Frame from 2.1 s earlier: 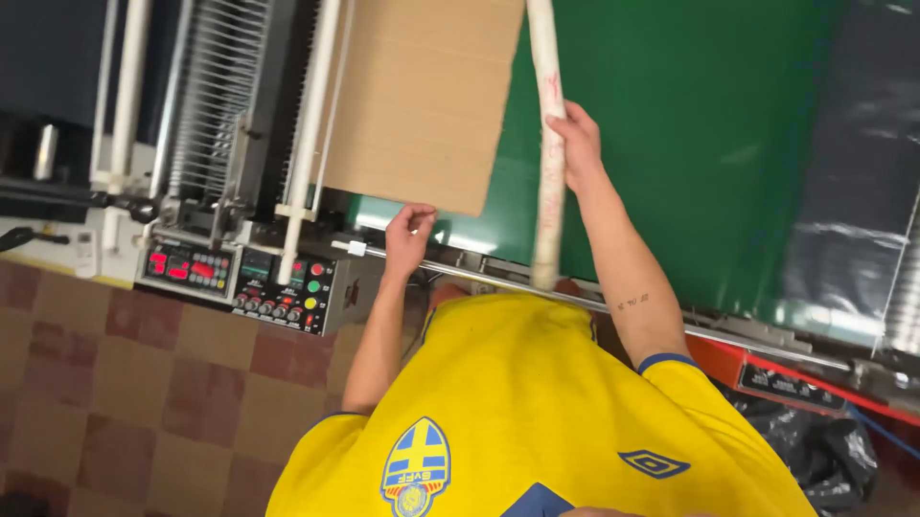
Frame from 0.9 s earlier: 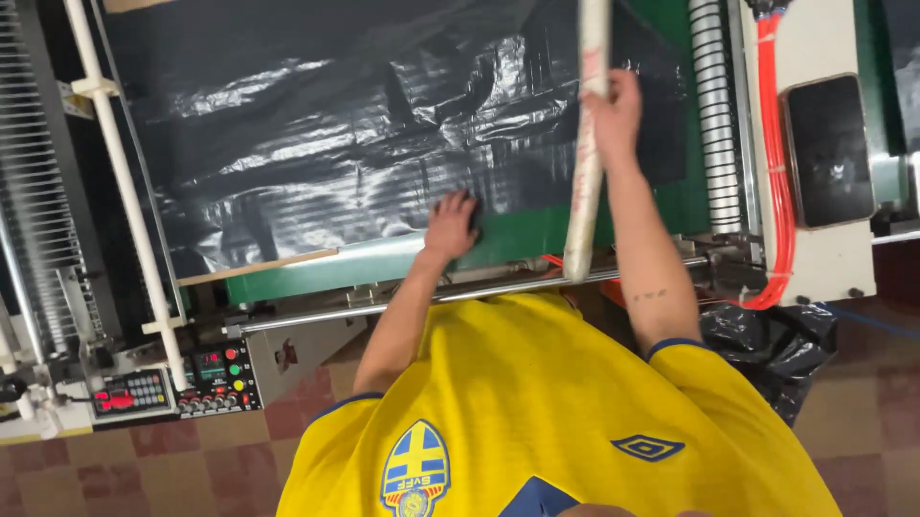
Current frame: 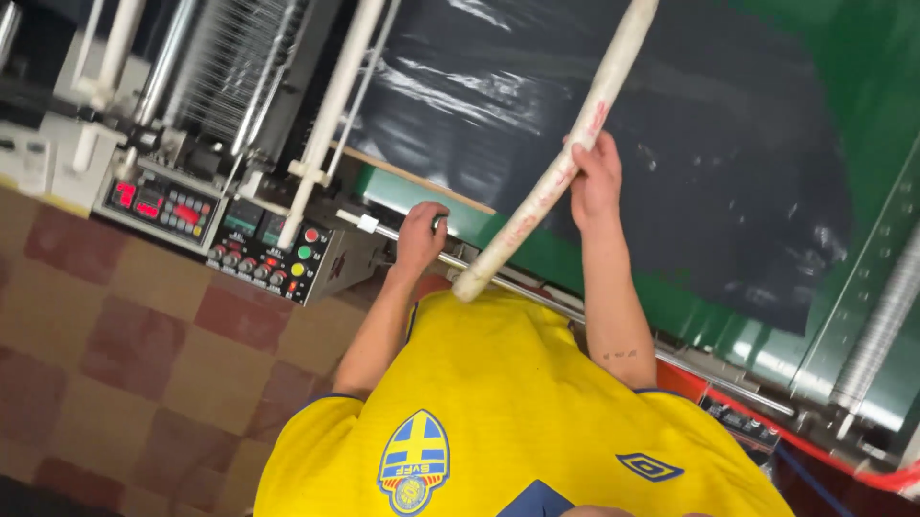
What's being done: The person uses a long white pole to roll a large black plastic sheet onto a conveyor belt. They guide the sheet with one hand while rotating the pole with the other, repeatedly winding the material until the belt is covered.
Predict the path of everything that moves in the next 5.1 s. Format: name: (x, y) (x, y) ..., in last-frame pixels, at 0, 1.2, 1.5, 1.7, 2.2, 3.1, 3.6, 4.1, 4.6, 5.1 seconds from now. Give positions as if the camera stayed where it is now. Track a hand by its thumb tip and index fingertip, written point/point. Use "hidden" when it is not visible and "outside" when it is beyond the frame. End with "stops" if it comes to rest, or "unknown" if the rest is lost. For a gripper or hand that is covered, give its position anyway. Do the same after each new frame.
long white pole with red writing: (597, 112) (647, 149) (779, 214) (801, 215) (686, 154) (761, 201) (773, 185) (545, 104) (694, 161) (785, 196)
black plastic sheet: (589, 136) (557, 114) (583, 131) (584, 128) (603, 154) (586, 139) (599, 148) (615, 164) (613, 143) (611, 148)
left hand: (445, 220)/(449, 212) (425, 215)/(429, 208) (529, 230)/(539, 222) (590, 254)/(603, 234) (530, 247)/(538, 227) (536, 238)/(539, 230) (556, 263)/(563, 241) (439, 238)/(441, 222) (521, 231)/(525, 219) (591, 294)/(596, 268)
right hand: (574, 147)/(587, 128) (641, 153)/(649, 147) (758, 239)/(780, 235) (772, 238)/(801, 232) (668, 172)/(692, 157) (738, 234)/(755, 229) (739, 215)/(762, 210) (545, 135)/(553, 114) (670, 195)/(684, 189) (751, 232)/(785, 224)

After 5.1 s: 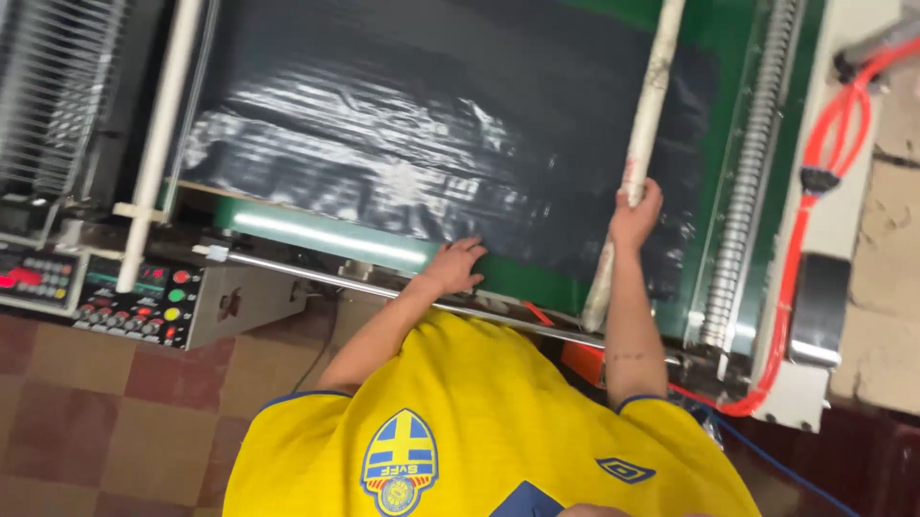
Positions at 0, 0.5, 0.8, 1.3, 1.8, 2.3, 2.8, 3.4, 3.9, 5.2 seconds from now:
long white pole with red writing: (640, 151) (375, 114) (321, 114) (663, 168) (566, 137) (334, 116) (550, 138) (596, 135) (358, 108) (593, 143)
black plastic sheet: (453, 129) (464, 142) (464, 142) (448, 132) (446, 127) (443, 152) (454, 136) (466, 139) (448, 153) (487, 151)
left hand: (482, 277)/(485, 251) (352, 252)/(353, 237) (330, 242)/(329, 230) (473, 236)/(477, 225) (478, 267)/(485, 248) (296, 258)/(298, 243) (400, 248)/(401, 236) (489, 292)/(496, 266) (342, 278)/(341, 255) (441, 260)/(442, 236)
right hand: (621, 191)/(646, 177) (389, 150)/(393, 122) (331, 139)/(328, 119) (655, 206)/(670, 195) (557, 172)/(575, 151) (331, 142)/(335, 113) (536, 168)/(549, 156) (578, 168)/(607, 146) (359, 136)/(369, 112) (577, 178)/(602, 160)

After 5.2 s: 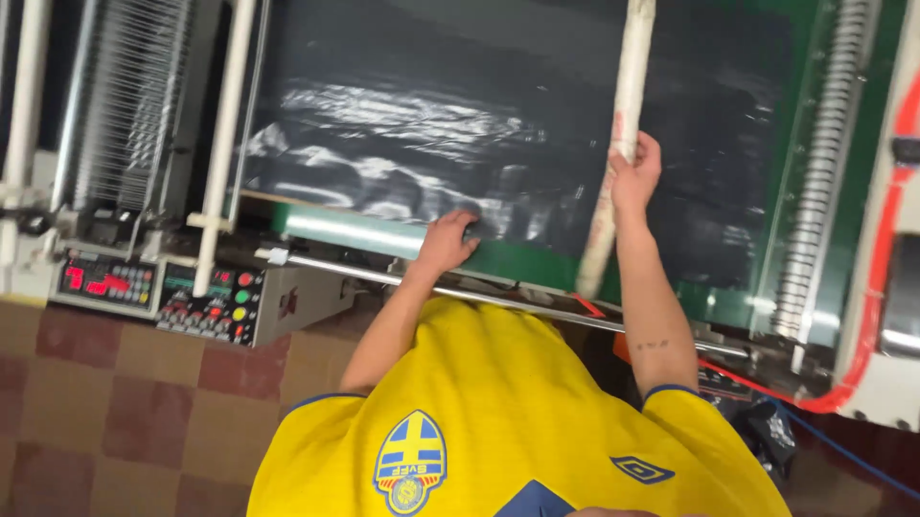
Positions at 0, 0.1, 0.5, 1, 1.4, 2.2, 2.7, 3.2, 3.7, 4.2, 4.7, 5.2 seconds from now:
long white pole with red writing: (627, 115) (581, 104) (388, 100) (619, 123) (759, 156) (408, 92) (631, 139) (721, 145) (481, 107) (497, 112) (753, 164) (554, 89)
black plastic sheet: (517, 129) (503, 142) (519, 143) (551, 121) (529, 136) (502, 144) (503, 123) (505, 129) (509, 152) (491, 118) (505, 121) (540, 132)
left hand: (476, 242)/(476, 219) (457, 243)/(458, 222) (355, 233)/(352, 222) (436, 227)/(434, 221) (523, 246)/(522, 219) (338, 249)/(332, 236) (438, 222)/(434, 210) (513, 230)/(513, 203) (368, 250)/(366, 238) (411, 242)/(410, 229) (507, 253)/(509, 218) (437, 268)/(433, 245)
right hand: (611, 152)/(637, 132) (569, 133)/(590, 112) (380, 130)/(384, 114) (596, 156)/(613, 151) (720, 196)/(750, 193) (407, 125)/(409, 100) (620, 175)/(625, 171) (691, 182)/(717, 173) (475, 144)/(485, 118) (489, 150)/(502, 130) (721, 202)/(754, 190) (542, 132)/(559, 104)

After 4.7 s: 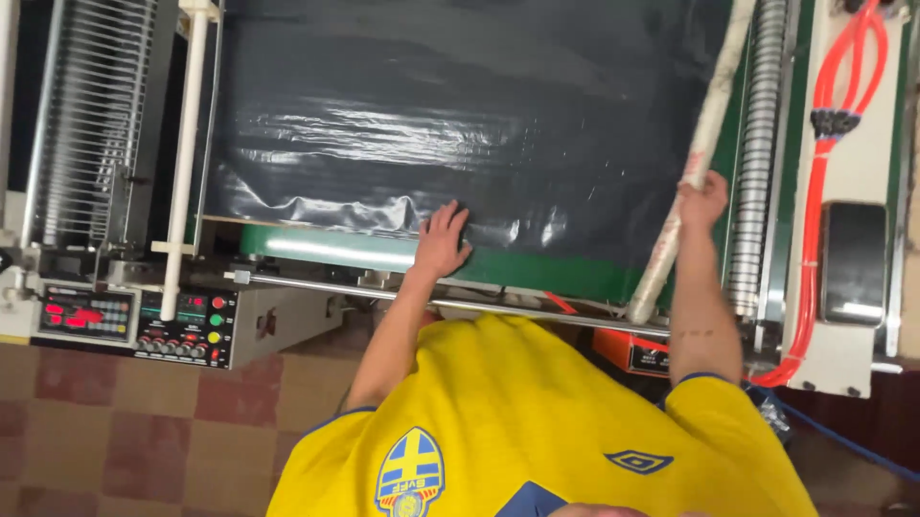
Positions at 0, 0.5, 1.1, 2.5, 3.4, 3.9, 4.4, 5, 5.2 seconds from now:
long white pole with red writing: (704, 141) (478, 78) (397, 108) (451, 111) (379, 110) (711, 130) (765, 283) (832, 325) (751, 288)
black plastic sheet: (460, 122) (495, 129) (495, 129) (495, 129) hidden hidden hidden hidden hidden
black plastic sheet: hidden hidden hidden hidden (329, 107) (454, 123) (437, 152) (464, 161) (462, 163)
left hand: (467, 247)/(466, 212) (398, 268)/(394, 245) (338, 270)/(335, 258) (320, 273)/(320, 262) (352, 265)/(354, 259) (499, 259)/(507, 245) (634, 257)/(647, 231) (715, 285)/(727, 261) (635, 271)/(646, 255)
right hand: (679, 181)/(709, 166) (472, 120)/(486, 93) (401, 142)/(404, 122) (457, 157)/(471, 132) (376, 143)/(382, 118) (701, 164)/(721, 141) (721, 340)/(786, 326) (755, 396)/(823, 395) (701, 353)/(751, 330)

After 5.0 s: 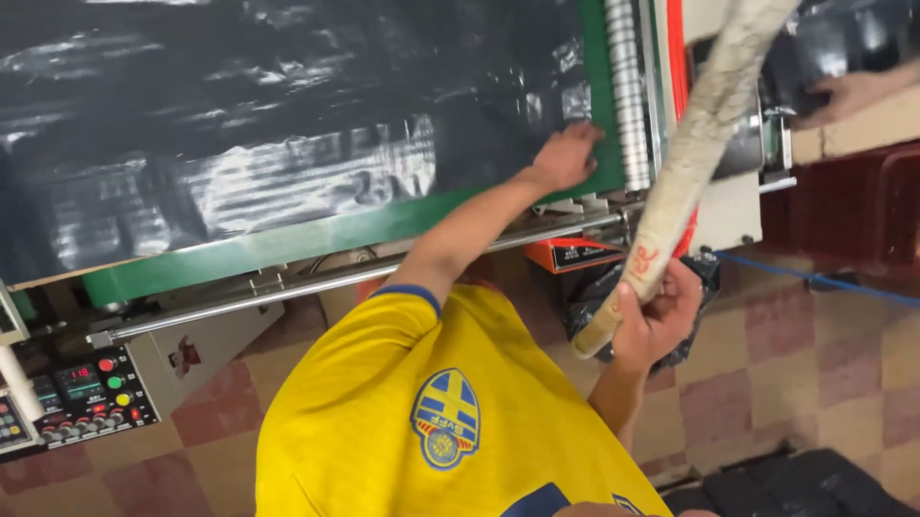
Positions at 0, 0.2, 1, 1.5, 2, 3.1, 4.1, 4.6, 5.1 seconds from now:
long white pole with red writing: (676, 194) (597, 180) (178, 88) (581, 12) (284, 43) (582, 10) outside (534, 24) (421, 75)
black plastic sheet: (295, 115) (282, 124) (252, 100) (299, 113) (250, 105) (286, 93) (302, 110) (301, 112) (289, 107)
left hand: (593, 165)/(599, 136) (508, 182)/(513, 162) (172, 375)/(170, 369) (341, 220)/(325, 195) (259, 272)/(253, 257) (372, 210)/(365, 188) (151, 328)/(147, 319) (303, 230)/(301, 219) (424, 225)/(425, 200)
right hand: (622, 284)/(677, 265) (566, 260)/(606, 222) (185, 116)/(184, 103) (574, 60)/(595, 45) (295, 80)/(284, 49) (572, 60)/(594, 33) outside (524, 26)/(539, 35) (428, 124)/(440, 77)

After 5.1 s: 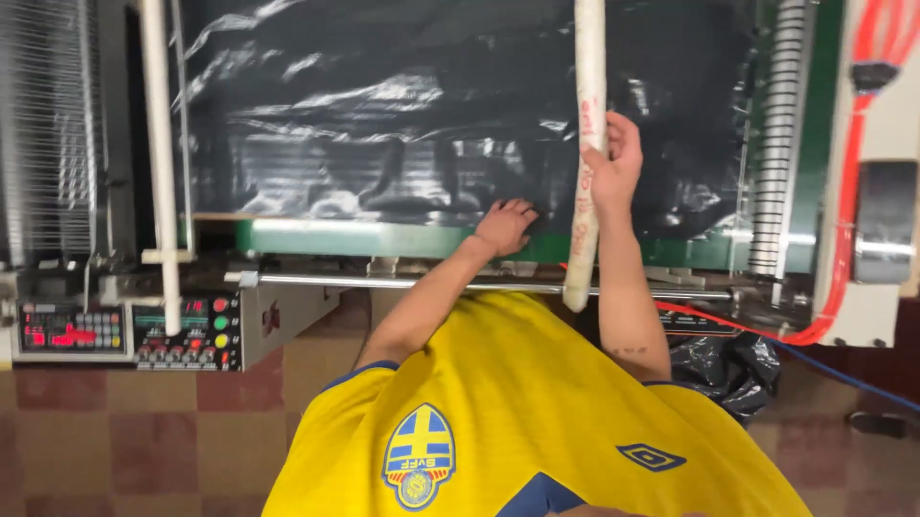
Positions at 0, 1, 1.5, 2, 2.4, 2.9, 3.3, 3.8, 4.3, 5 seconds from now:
long white pole with red writing: (592, 108) (498, 84) (696, 111) (435, 76) (300, 101) (684, 120) (653, 101) (344, 106) (460, 109) (673, 106)
black plastic sheet: (467, 108) (471, 124) (469, 115) (486, 119) (486, 119) (485, 119) (498, 115) (482, 136) (461, 104) (496, 108)
left hand: (527, 239)/(533, 217) (355, 260)/(353, 252) (477, 225)/(473, 199) (339, 263)/(335, 249) (296, 279)/(292, 269) (448, 236)/(447, 225) (473, 240)/(468, 218) (308, 275)/(302, 263) (363, 250)/(358, 237) (479, 244)/(479, 218)
right hand: (582, 148)/(609, 113) (488, 118)/(496, 101) (676, 145)/(697, 127) (434, 108)/(435, 84) (299, 129)/(306, 109) (675, 150)/(695, 131) (637, 128)/(662, 112) (345, 138)/(348, 122) (452, 121)/(453, 127) (650, 134)/(684, 116)

